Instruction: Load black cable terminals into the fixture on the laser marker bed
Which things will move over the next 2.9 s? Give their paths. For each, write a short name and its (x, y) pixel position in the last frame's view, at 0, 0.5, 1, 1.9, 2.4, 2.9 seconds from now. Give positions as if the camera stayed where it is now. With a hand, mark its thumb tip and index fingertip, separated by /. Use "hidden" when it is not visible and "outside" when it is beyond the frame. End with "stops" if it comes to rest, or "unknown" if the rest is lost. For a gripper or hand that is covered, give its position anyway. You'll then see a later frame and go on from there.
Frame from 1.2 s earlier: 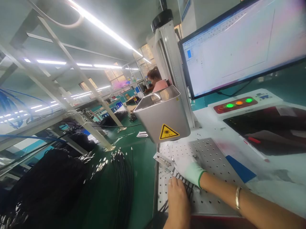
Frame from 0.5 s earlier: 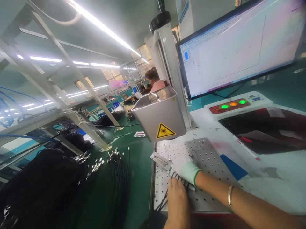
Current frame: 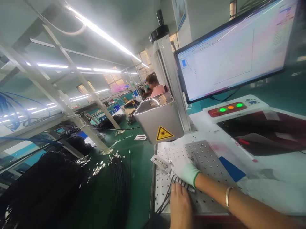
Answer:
slotted metal fixture cover: (162, 164) (162, 164) (164, 166) (181, 181) (181, 175) (183, 165)
metal terminal fixture base: (182, 183) (180, 180) (182, 178) (183, 191) (180, 183) (183, 171)
bunch of black cables: (171, 191) (178, 196) (178, 196) (178, 196) (184, 190) (190, 184)
left hand: (179, 193)/(183, 191) (162, 173)/(164, 173) (153, 158)/(153, 157) (168, 173)/(166, 167) unknown
right hand: (171, 166)/(175, 164) (171, 164)/(176, 164) (192, 187)/(188, 174) (211, 175)/(204, 171) (193, 189)/(187, 185) (200, 171)/(193, 167)

